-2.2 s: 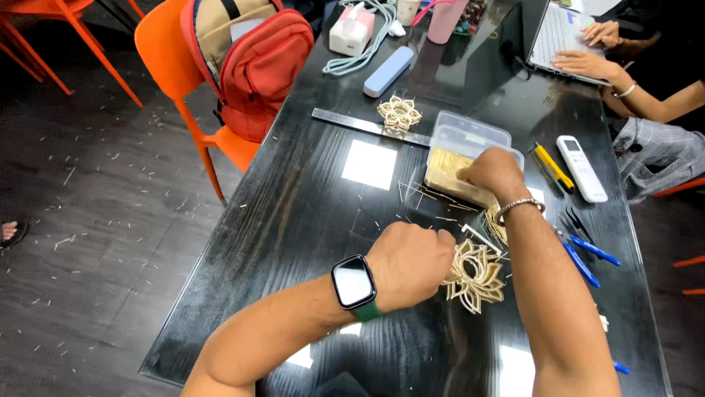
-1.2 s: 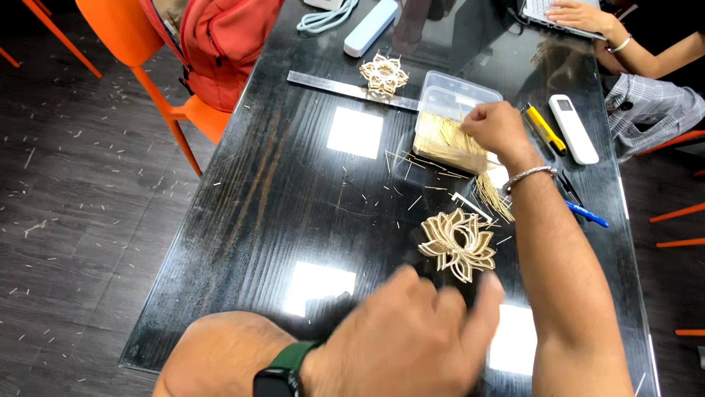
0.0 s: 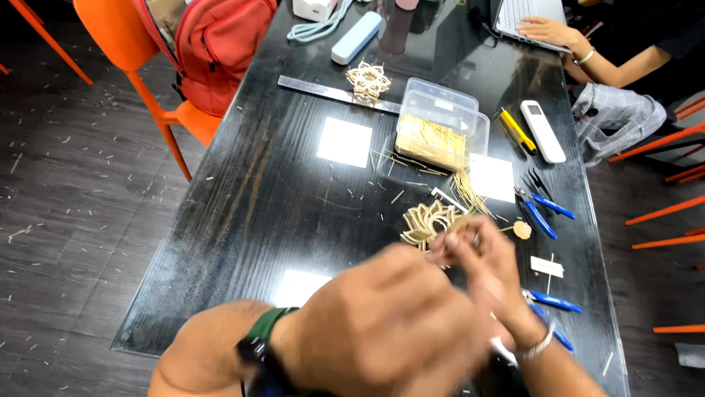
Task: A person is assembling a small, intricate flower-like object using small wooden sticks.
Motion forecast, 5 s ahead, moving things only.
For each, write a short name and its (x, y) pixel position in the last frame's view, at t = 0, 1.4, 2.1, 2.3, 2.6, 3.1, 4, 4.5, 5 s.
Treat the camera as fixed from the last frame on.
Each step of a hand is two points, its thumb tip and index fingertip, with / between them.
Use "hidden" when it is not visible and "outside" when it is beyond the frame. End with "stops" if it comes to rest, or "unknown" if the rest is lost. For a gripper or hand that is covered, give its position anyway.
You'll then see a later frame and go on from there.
small bunch of thin wooden sticks: (457, 228) (484, 246) (476, 232) (470, 235) hidden hidden (474, 244) (478, 237) (489, 240)
left hand: (476, 337)/(455, 324) (433, 201)/(442, 193) (471, 206)/(437, 119) (476, 216)/(452, 130) (476, 247)/(492, 236) (453, 249)/(508, 217) (477, 252)/(513, 206) (474, 252)/(469, 250) (472, 255)/(466, 261)
right hand: (449, 238)/(451, 237) (472, 255)/(469, 260) (458, 252)/(460, 252) (455, 257)/(458, 254) (454, 265)/(455, 262) (442, 269)/(442, 266) (448, 265)/(447, 262) (458, 260)/(450, 264) (497, 249)/(483, 253)

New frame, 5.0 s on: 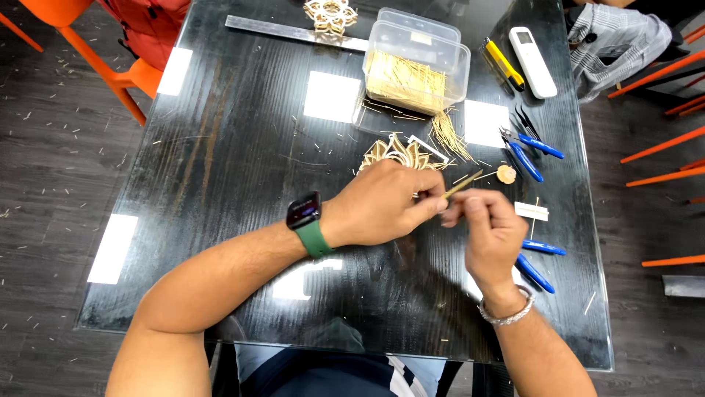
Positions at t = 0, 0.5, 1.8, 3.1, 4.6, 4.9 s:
small bunch of thin wooden sticks: (458, 186) hidden hidden (427, 144) (436, 143) (436, 146)
single thin wooden stick: hidden (458, 207) (424, 181) (438, 140) (449, 134) (461, 132)
left hand: (439, 204)/(434, 211) (423, 148)/(414, 159) (412, 153)/(404, 152) (425, 149)/(413, 155) (428, 158)/(427, 162) (427, 158)/(427, 163)
right hand: (470, 195)/(457, 201) (484, 193)/(483, 198) (435, 176)/(427, 178) (447, 138)/(445, 138) (462, 121)/(458, 133) (481, 112)/(475, 123)

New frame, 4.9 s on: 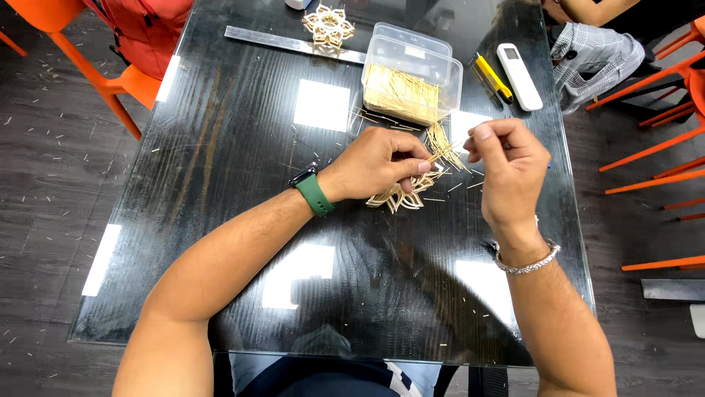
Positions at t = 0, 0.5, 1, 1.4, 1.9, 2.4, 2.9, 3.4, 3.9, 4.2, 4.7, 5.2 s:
small bunch of thin wooden sticks: (437, 157) (435, 156) (437, 152) (422, 144) hidden hidden hidden hidden hidden hidden (431, 156) hidden
single thin wooden stick: (460, 143) (467, 142) (457, 138) (453, 163) (436, 181) (425, 184) (413, 189) (406, 189) (404, 188) (401, 188) (412, 188) (423, 188)
left hand: (429, 168)/(429, 172) (427, 166)/(426, 171) (427, 161)/(431, 165) (414, 151)/(416, 154) (407, 162)/(400, 161) (407, 164)/(400, 162) (406, 164)/(400, 162) (407, 163)/(400, 162) (406, 163)/(400, 161) (406, 162)/(400, 161) (423, 160)/(421, 168) (410, 168)/(404, 163)
right hand: (480, 125)/(473, 135) (481, 130)/(476, 139) (471, 130)/(469, 140) (475, 140)/(476, 145) (448, 170)/(447, 181) (439, 176)/(440, 185) (422, 188)/(428, 190) (416, 188)/(426, 196) (413, 185)/(428, 197) (408, 188)/(429, 201) (489, 132)/(480, 141) (433, 179)/(431, 186)

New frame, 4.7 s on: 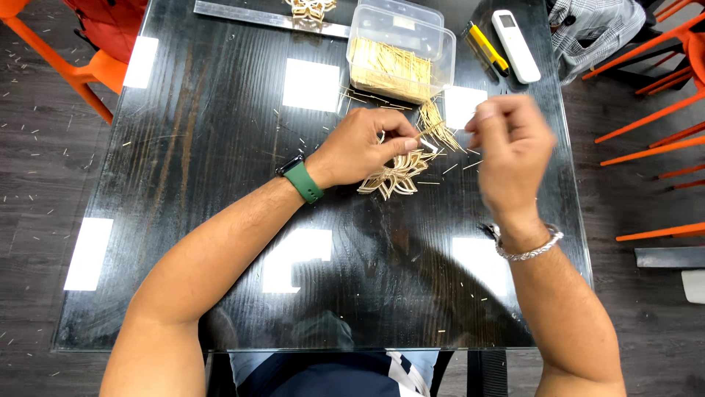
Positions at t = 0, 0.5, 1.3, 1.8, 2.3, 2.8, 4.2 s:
single thin wooden stick: (405, 168) (416, 167) (412, 167) (410, 172) (405, 172) (399, 173) (440, 175)
left hand: (416, 138)/(414, 147) (402, 146)/(396, 142) stops
right hand: (488, 105)/(478, 114) (427, 158)/(425, 165) (422, 164)/(420, 167) (426, 171)/(422, 170) (414, 172)/(420, 173) (405, 173)/(421, 180) (464, 143)/(466, 159)

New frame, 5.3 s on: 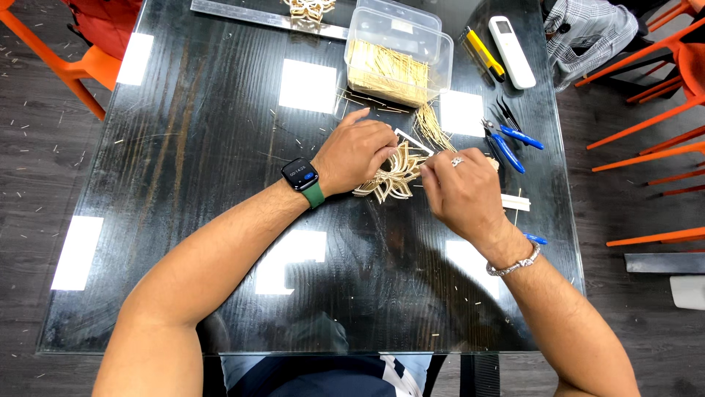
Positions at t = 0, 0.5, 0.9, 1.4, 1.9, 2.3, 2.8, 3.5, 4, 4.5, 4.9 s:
single thin wooden stick: (415, 170) (403, 177) (402, 177) (401, 176) (423, 154) (445, 132) (451, 129) (423, 162) (415, 165) (413, 169) (406, 175)
left hand: (396, 151)/(391, 147) (396, 151)/(390, 148) (396, 151)/(390, 148) (397, 150)/(393, 149) (416, 144)/(414, 150) (419, 144)/(422, 147) (422, 148)/(418, 154) (392, 130)/(390, 130) (392, 140)/(387, 137) stops
right hand: (423, 166)/(428, 170) (412, 178)/(414, 176) (411, 178)/(415, 177) (411, 171)/(427, 179) (468, 120)/(462, 128) (456, 124)/(451, 128) (465, 118)/(462, 120) (437, 150)/(434, 160) (428, 154)/(425, 165) (428, 155)/(426, 165) (412, 170)/(418, 172)

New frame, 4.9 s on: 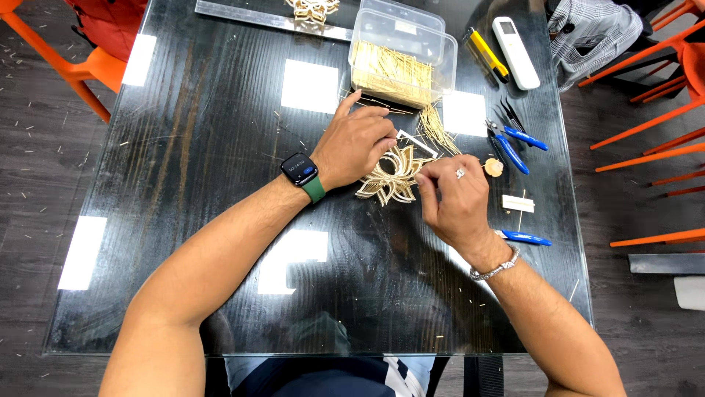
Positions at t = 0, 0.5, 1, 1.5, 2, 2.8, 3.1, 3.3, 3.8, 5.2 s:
right hand: (416, 171)/(422, 174) (407, 179)/(415, 180) (407, 177)/(415, 181) (406, 177)/(416, 183) (402, 181)/(416, 187) (431, 171)/(430, 175) (417, 178)/(417, 182) (416, 178)/(417, 181) (415, 179)/(417, 181) (407, 183)/(422, 200)

